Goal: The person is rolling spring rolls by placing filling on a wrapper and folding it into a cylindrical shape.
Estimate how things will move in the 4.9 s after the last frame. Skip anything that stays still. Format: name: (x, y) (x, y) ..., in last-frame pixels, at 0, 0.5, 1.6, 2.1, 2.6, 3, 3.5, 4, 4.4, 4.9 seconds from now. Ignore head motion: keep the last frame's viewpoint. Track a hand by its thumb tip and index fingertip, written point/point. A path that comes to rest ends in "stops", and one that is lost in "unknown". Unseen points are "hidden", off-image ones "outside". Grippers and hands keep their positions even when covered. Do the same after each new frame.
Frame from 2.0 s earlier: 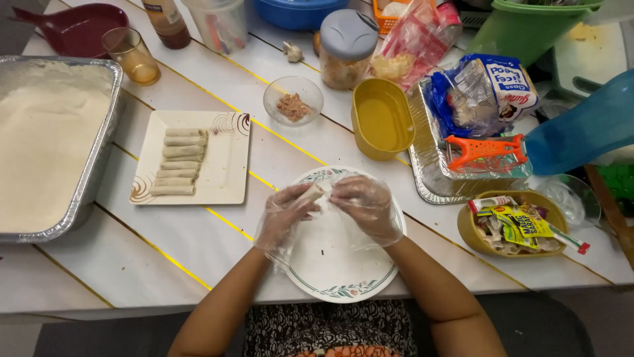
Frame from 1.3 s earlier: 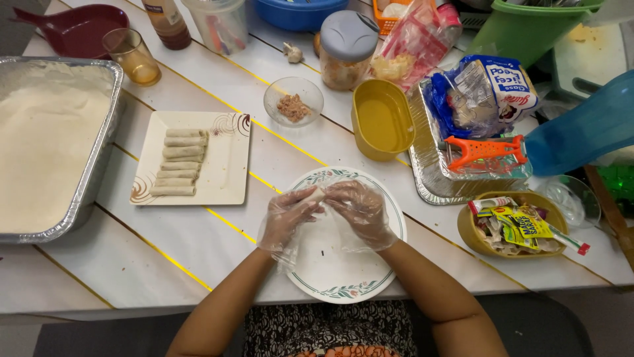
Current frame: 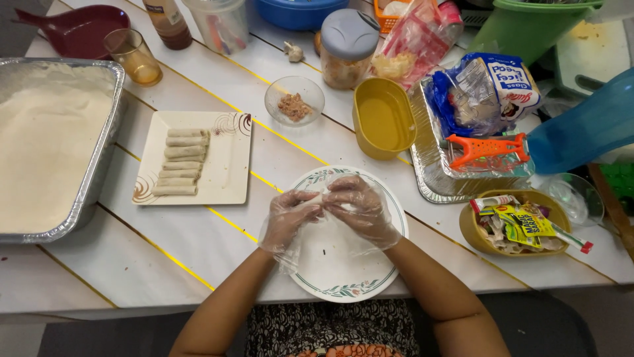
right hand: (324, 208)/(325, 199) (331, 206)/(334, 193) (330, 202)/(331, 198) (329, 202)/(328, 197) (324, 207)/(325, 200) (325, 217)/(323, 185) (326, 207)/(323, 183) (328, 206)/(326, 200) (328, 205)/(329, 199) (337, 200)/(337, 192)

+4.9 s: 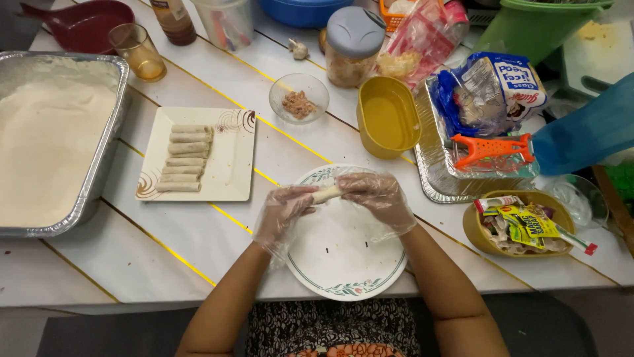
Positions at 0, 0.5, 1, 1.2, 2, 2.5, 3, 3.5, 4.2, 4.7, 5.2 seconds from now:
left hand: (318, 200)/(318, 189) (314, 197)/(314, 190) (321, 207)/(323, 193) (321, 207)/(322, 194) (321, 205)/(318, 195) (319, 203)/(321, 198) (328, 209)/(324, 199) (329, 202)/(320, 184) (331, 209)/(325, 194) (325, 197)/(321, 184) (327, 207)/(321, 191)
right hand: (340, 197)/(340, 189) (340, 200)/(338, 196) (341, 202)/(341, 194) (339, 203)/(341, 194) (332, 206)/(331, 200) (332, 213)/(331, 205) (332, 211)/(331, 204) (338, 198)/(339, 186) (331, 206)/(331, 196) (344, 198)/(340, 184) (339, 201)/(338, 192)

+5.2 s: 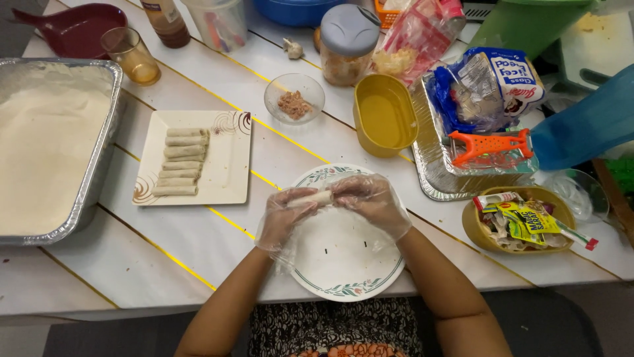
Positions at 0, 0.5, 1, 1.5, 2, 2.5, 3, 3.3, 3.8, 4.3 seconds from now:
white spring roll: (313, 199) (297, 204) (199, 168) hidden hidden hidden hidden (202, 138) stops
white spring roll: (184, 152) (184, 152) (184, 152) (184, 152) (184, 152) (188, 154) (207, 144) (236, 146) (244, 151) (241, 160)
left hand: (324, 209)/(317, 193) (320, 205)/(313, 191) (64, 165)/(32, 160) (23, 184)/outside (4, 188)/outside (143, 160)/(131, 143) (201, 166)/(190, 144) (237, 161)/(227, 140) (244, 165)/(233, 147) (249, 170)/(237, 154)
right hand: (334, 204)/(333, 194) (320, 211)/(317, 198) (220, 166)/(221, 153) (188, 164)/(183, 155) (190, 164)/(195, 155) (186, 166)/(186, 151) (208, 145)/(210, 135) (246, 132)/(245, 125) (382, 131)/(371, 113) (248, 171)/(237, 151)

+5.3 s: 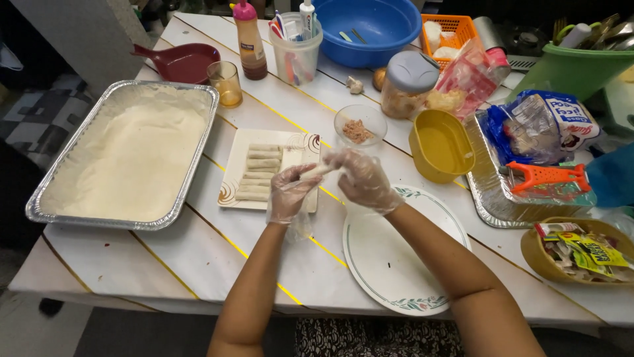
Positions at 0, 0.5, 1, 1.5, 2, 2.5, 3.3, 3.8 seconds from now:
right hand: (340, 173)/(332, 168) (326, 187)/(313, 174) (325, 183)/(311, 173) (325, 173)/(317, 161) (320, 179)/(316, 155) (320, 175)/(319, 161) (321, 175)/(321, 161) (319, 176)/(315, 162)

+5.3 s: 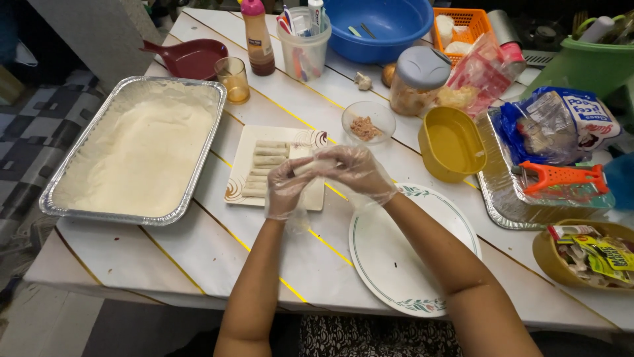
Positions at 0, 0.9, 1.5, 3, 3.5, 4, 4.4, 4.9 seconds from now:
left hand: (321, 173)/(313, 159) (318, 174)/(310, 159) (317, 172)/(308, 160) (316, 171)/(306, 156) (310, 168)/(301, 154) (315, 173)/(307, 159) stops
right hand: (316, 171)/(314, 155) (317, 173)/(315, 158) (316, 172)/(313, 157) (322, 167)/(318, 153) (326, 158)/(323, 149) (322, 168)/(319, 149) stops

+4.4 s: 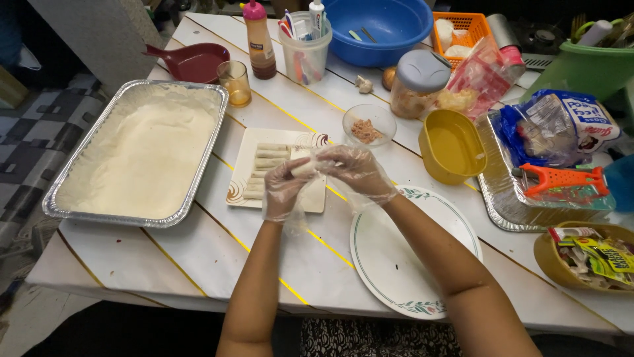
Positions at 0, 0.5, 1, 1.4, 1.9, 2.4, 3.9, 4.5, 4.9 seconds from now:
white spring roll: (310, 167) (313, 166) (314, 163) (320, 167) (314, 164) (271, 154) (266, 161) stops
white spring roll: (267, 163) (267, 163) (267, 163) (267, 163) (267, 163) (267, 163) (267, 163) (266, 170) (297, 169)
left hand: (318, 177)/(311, 160) (317, 176)/(310, 156) (307, 170)/(306, 163) (313, 172)/(309, 165) (301, 166)/(300, 163) (161, 187)/(154, 179) (175, 179)/(156, 180) (203, 166)/(205, 155) (295, 179)/(295, 164)
right hand: (320, 171)/(317, 155) (323, 169)/(322, 157) (323, 170)/(320, 153) (323, 170)/(318, 157) (319, 173)/(317, 158) (279, 157)/(284, 147) (275, 180)/(273, 170) (266, 186)/(270, 180) (304, 173)/(303, 160)

